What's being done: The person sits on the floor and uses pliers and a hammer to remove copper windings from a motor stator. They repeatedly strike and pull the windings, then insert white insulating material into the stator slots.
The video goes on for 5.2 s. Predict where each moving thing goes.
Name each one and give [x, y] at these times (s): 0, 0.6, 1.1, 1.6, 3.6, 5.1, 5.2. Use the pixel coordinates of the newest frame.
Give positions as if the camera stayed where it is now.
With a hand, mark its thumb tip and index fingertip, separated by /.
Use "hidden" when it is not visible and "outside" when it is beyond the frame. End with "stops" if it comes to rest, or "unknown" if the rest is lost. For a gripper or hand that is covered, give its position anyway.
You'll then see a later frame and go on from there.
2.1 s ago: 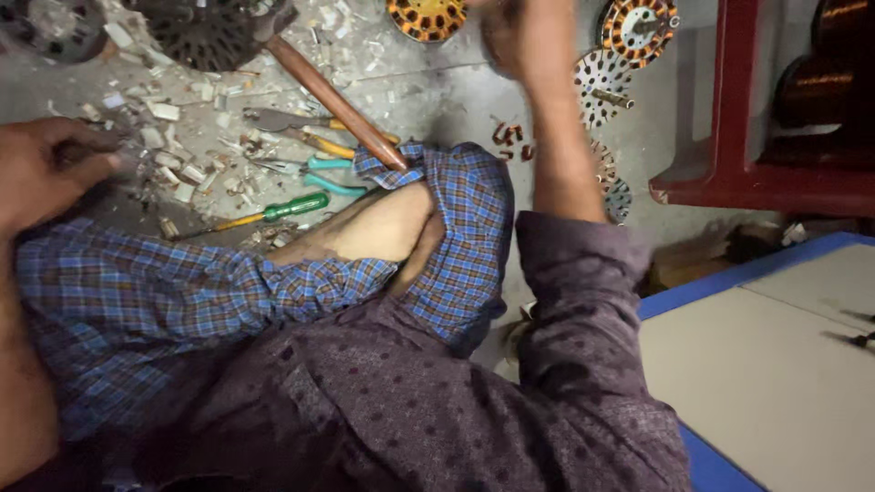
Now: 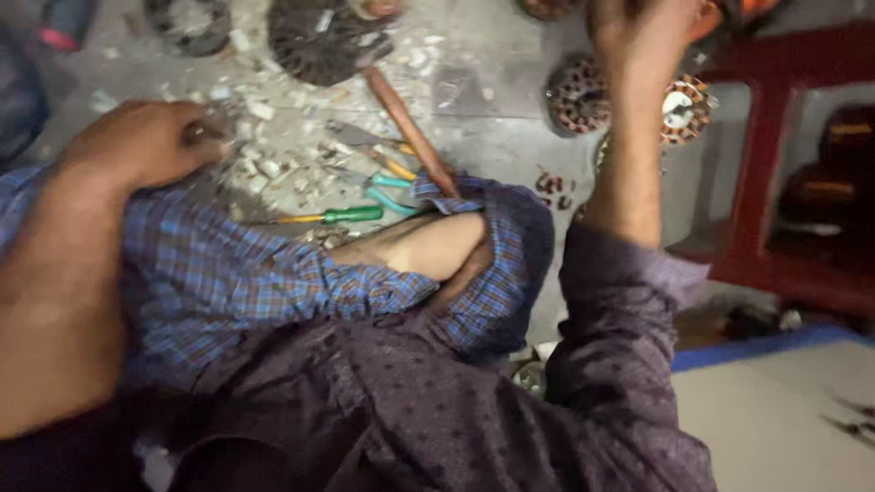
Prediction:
brown motor stator with old windings: [375, 7] [389, 5] [366, 92] [318, 157] [264, 143] [211, 129] [213, 130]
green-handled screwdriver with yellow sleeve: [325, 216] [325, 216] [325, 216] [325, 216] [318, 224] [359, 212] [361, 214]
left hand: [220, 152]/[206, 127] [225, 154]/[218, 132] [305, 188]/[279, 97] [343, 211]/[284, 92] [255, 103]/[258, 104] [201, 91]/[199, 62] [205, 92]/[200, 65]
right hand: outside [403, 29]/[403, 6] [443, 99]/[413, 103] [375, 117]/[342, 110] [341, 223]/[355, 202] [362, 248]/[371, 215] [364, 249]/[373, 216]

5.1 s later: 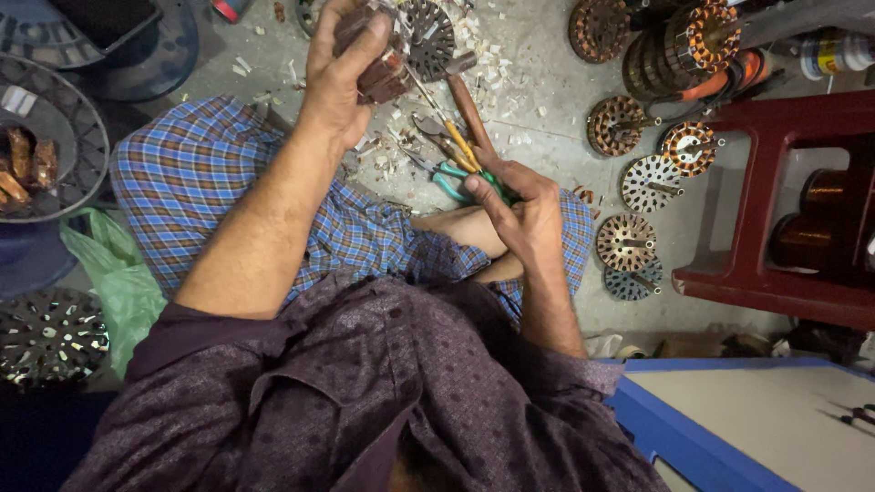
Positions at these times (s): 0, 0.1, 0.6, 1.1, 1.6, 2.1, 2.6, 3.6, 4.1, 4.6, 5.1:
brown motor stator with old windings: [373, 57] [374, 59] [372, 59] [361, 64] [439, 144] [377, 77] [383, 78] [395, 105] [394, 101] [392, 104] [395, 108]
green-handled screwdriver with yellow sleeve: [469, 153] [472, 154] [463, 159] [439, 155] [488, 182] [486, 163] [467, 165] [507, 153] [462, 162] [469, 172] [469, 163]
left hand: [374, 23]/[367, 3] [376, 25]/[367, 6] [382, 33]/[362, 10] [380, 51]/[344, 21] [448, 148]/[443, 102] [378, 41]/[362, 29] [384, 45]/[368, 35] [416, 104]/[394, 73] [424, 88]/[392, 65] [418, 86]/[387, 67] [428, 107]/[395, 77]
right hand: [470, 183]/[480, 156] [472, 183]/[482, 156] [463, 185]/[473, 159] [444, 183]/[448, 155] [497, 182]/[480, 166] [486, 189]/[493, 160] [464, 195]/[477, 166] [510, 177]/[503, 150] [467, 195]/[471, 166] [479, 206]/[477, 178] [482, 191]/[476, 175]

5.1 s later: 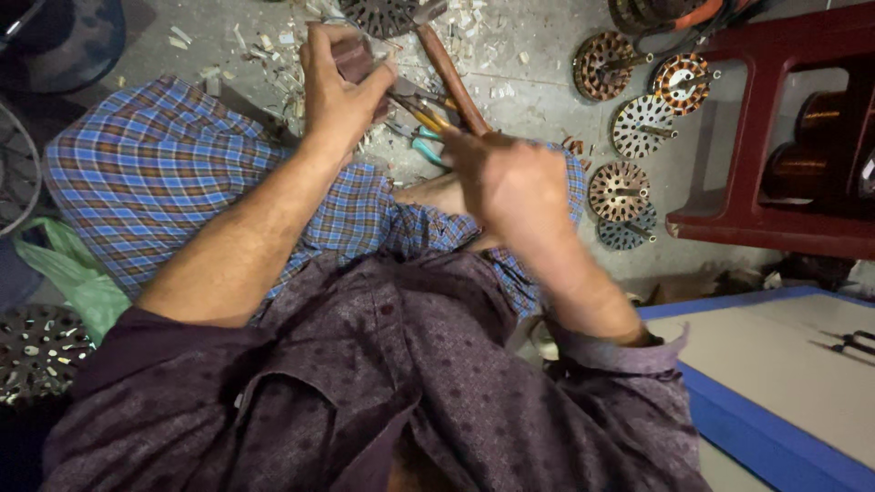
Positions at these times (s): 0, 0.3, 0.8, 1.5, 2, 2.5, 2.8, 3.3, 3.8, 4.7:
brown motor stator with old windings: [355, 71] [368, 101] [367, 88] [356, 59] [355, 62] [365, 89] [367, 81] [358, 73] [341, 52] [384, 72]
green-handled screwdriver with yellow sleeve: [440, 128] [481, 131] [476, 129] [455, 150] [444, 133] [495, 112] [477, 111] [510, 102] [479, 68] hidden
left hand: [392, 66]/[351, 34] [403, 109]/[379, 67] [388, 66]/[374, 45] [331, 27]/[346, 8] [385, 66]/[351, 12] [388, 121]/[367, 54] [344, 37]/[355, 30] [279, 13]/[364, 34] outside [370, 44]/[384, 12]
right hand: [458, 159]/[450, 141] [496, 153]/[486, 120] [488, 155]/[487, 130] [468, 191]/[470, 159] [461, 202]/[450, 138] [519, 142]/[492, 105] [494, 138]/[481, 104] [510, 123]/[523, 105] [461, 84]/[475, 76] [437, 50]/[440, 53]

